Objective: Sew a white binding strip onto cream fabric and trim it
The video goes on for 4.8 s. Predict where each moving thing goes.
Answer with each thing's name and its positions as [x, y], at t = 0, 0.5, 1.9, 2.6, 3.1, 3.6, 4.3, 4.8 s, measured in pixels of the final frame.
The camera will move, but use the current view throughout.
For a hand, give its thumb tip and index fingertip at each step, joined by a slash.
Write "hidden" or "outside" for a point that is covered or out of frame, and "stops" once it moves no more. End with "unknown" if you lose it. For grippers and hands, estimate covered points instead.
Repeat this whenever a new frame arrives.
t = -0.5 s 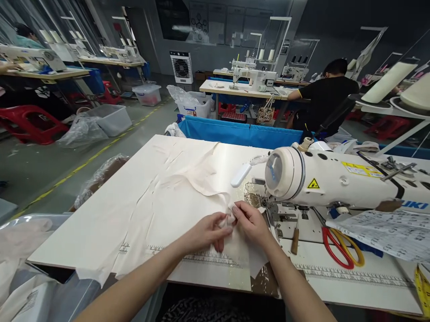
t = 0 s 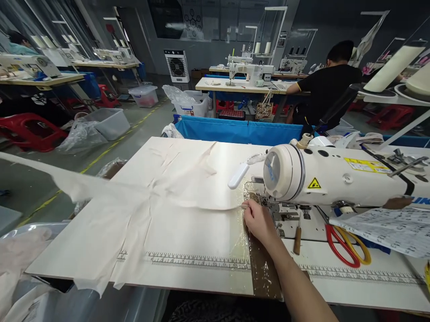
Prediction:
white binding strip: [195, 206] [189, 202] [226, 193] [219, 198] [219, 198] [217, 195] [224, 206] [225, 211]
cream fabric piece: [143, 239] [23, 260] hidden hidden hidden hidden hidden hidden
right hand: [248, 208]/[242, 210] [242, 208]/[233, 204] [239, 207]/[237, 201] [231, 207]/[228, 207] [235, 205]/[230, 205] [238, 206]/[233, 213] [233, 209]/[232, 212] [234, 209]/[235, 216]

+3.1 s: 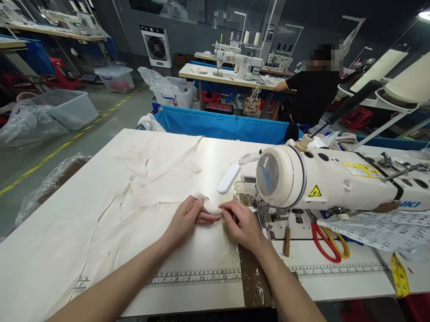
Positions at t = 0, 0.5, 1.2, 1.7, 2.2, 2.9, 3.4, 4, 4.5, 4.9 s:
white binding strip: [207, 205] [204, 202] [213, 215] [215, 220] [216, 221] [216, 221] [215, 222] [215, 218] [217, 218] [219, 217]
left hand: [208, 196]/[205, 202] [211, 201]/[210, 206] [218, 213]/[213, 227] [219, 217]/[215, 238] [221, 223]/[215, 250] [223, 230]/[208, 259] [221, 235]/[208, 249] [216, 213]/[208, 226] [221, 225]/[222, 212] [219, 225]/[220, 205]
right hand: [225, 212]/[219, 211] [228, 212]/[223, 220] [222, 216]/[222, 220] [224, 216]/[224, 224] [228, 215]/[230, 225] [223, 221]/[226, 229] [222, 219]/[225, 229] [224, 220]/[223, 229] [222, 217]/[223, 218] [227, 215]/[226, 224]

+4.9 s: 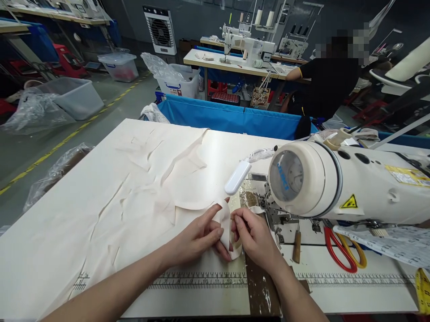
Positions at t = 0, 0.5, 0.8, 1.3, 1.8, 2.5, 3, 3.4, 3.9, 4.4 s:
white binding strip: [225, 219] [225, 219] [225, 222] [217, 225] [225, 217] [222, 225] [228, 215] [220, 218] [224, 221] [226, 224]
left hand: [225, 229]/[226, 204] [229, 232]/[230, 222] [222, 221]/[221, 226] [216, 212]/[214, 226] [225, 229]/[229, 241] [220, 216]/[219, 223] [224, 229]/[225, 231] [218, 214]/[222, 218] [221, 221]/[231, 222] [222, 225]/[231, 229]

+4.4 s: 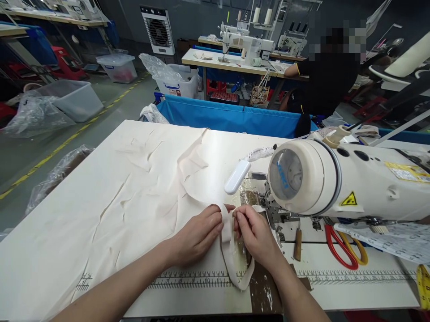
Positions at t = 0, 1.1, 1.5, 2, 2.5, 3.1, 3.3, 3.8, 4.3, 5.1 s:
left hand: [223, 224]/[232, 228] [225, 228]/[227, 239] [225, 225]/[223, 235] [220, 219]/[223, 228] [220, 221]/[221, 231] [223, 226]/[227, 236] [222, 218]/[224, 227] [223, 220]/[226, 233] [224, 227]/[230, 235] [217, 214]/[229, 210]
right hand: [237, 213]/[236, 225] [237, 217]/[231, 226] [233, 219]/[234, 234] [226, 227]/[230, 234] [231, 219]/[233, 227] [234, 217]/[234, 227] [233, 220]/[232, 231] [233, 219]/[231, 231] [236, 217]/[234, 226] [232, 224]/[230, 234]

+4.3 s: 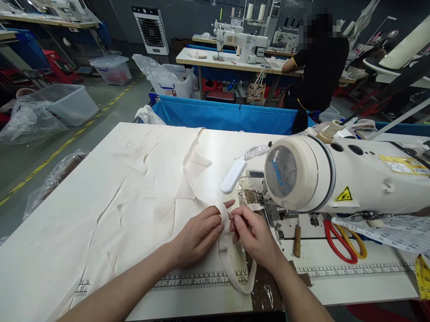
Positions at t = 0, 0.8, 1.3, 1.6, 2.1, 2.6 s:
white binding strip: [225, 225] [216, 226] [220, 226] [220, 228] [223, 225] [222, 223]
left hand: [222, 227]/[228, 235] [214, 214]/[226, 210] [219, 219]/[223, 228] unknown
right hand: [233, 216]/[231, 225] [229, 223]/[228, 234] [228, 220]/[227, 228] [225, 221]/[227, 229] [230, 217]/[231, 229] [229, 218]/[228, 227]

